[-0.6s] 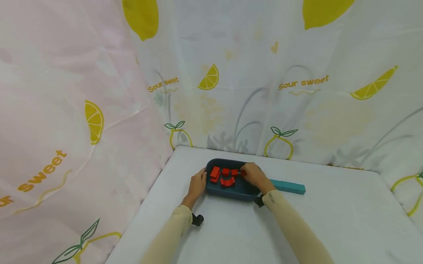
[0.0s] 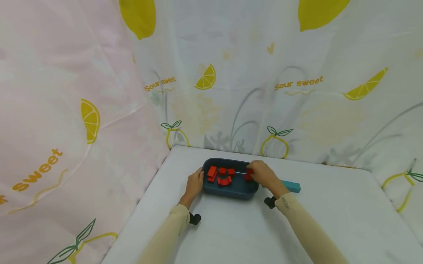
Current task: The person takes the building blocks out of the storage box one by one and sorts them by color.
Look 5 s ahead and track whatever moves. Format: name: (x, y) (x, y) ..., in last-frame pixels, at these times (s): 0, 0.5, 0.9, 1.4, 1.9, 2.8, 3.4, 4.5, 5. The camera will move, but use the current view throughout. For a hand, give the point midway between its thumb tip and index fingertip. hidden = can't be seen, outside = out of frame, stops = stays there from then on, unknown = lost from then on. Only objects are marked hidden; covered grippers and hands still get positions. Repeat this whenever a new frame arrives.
red cube block: (250, 172) (261, 175) (266, 185) (266, 192) (267, 196) stops
right hand: (246, 172) (256, 176) (261, 185) (261, 193) (261, 196) (259, 188) (243, 178) stops

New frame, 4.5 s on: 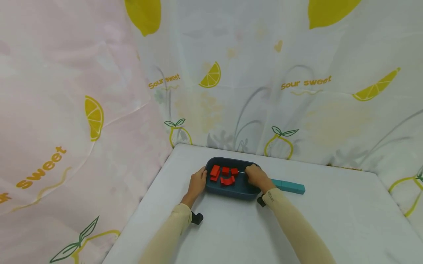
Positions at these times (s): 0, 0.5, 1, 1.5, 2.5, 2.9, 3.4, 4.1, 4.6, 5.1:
low red block: hidden hidden (259, 173) (277, 182) (278, 199) (277, 199) (277, 199) stops
right hand: (245, 179) (245, 176) (255, 174) (272, 184) (271, 199) (270, 200) (269, 201) (254, 178) (238, 172) (233, 171)

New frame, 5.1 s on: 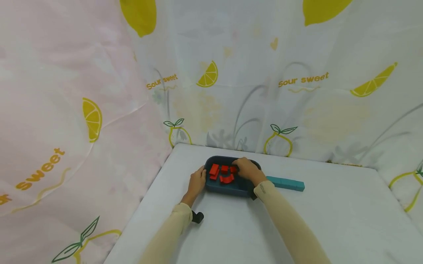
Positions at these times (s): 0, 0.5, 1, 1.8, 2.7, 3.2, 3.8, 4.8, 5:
red cube block: (233, 169) (233, 170) (233, 171) (234, 170) (258, 168) (279, 176) (290, 196) (286, 199) (286, 199)
right hand: (232, 170) (231, 170) (230, 172) (231, 173) (254, 170) (274, 179) (284, 198) (279, 201) (278, 200)

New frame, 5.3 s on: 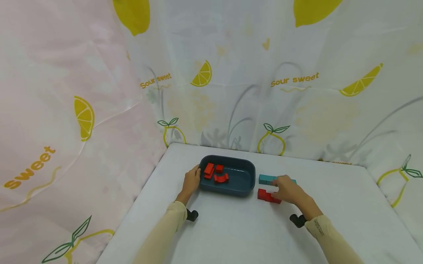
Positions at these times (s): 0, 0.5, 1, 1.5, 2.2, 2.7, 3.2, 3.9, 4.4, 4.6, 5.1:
red arch block: (221, 178) (221, 178) (221, 178) (221, 178) (220, 179) (222, 175) (233, 173) (263, 173) (279, 184) (285, 189) (292, 196)
right hand: (267, 192) (248, 178) (228, 172) (221, 175) (221, 179) (223, 176) (234, 173) (264, 174) (281, 184) (288, 189) (294, 198)

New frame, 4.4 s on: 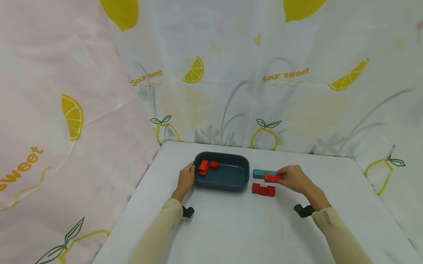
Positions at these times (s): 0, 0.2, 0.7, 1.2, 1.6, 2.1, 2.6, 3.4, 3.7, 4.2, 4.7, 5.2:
red arch block: (272, 178) (278, 182) (284, 189) (282, 193) stops
right hand: (274, 178) (281, 183) (287, 191) (283, 195) (280, 195) (263, 181) (244, 170) (217, 162) (214, 164) (212, 167) stops

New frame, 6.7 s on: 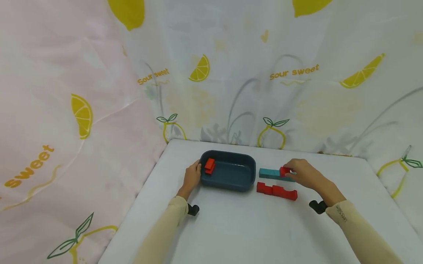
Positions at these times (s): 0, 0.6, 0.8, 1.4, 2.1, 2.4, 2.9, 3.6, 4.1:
red cube block: (284, 172) (304, 188) (304, 192) (300, 194) (297, 196) stops
right hand: (281, 174) (301, 192) (301, 195) (296, 196) (277, 180) (256, 169) (222, 161) (208, 162) (206, 164)

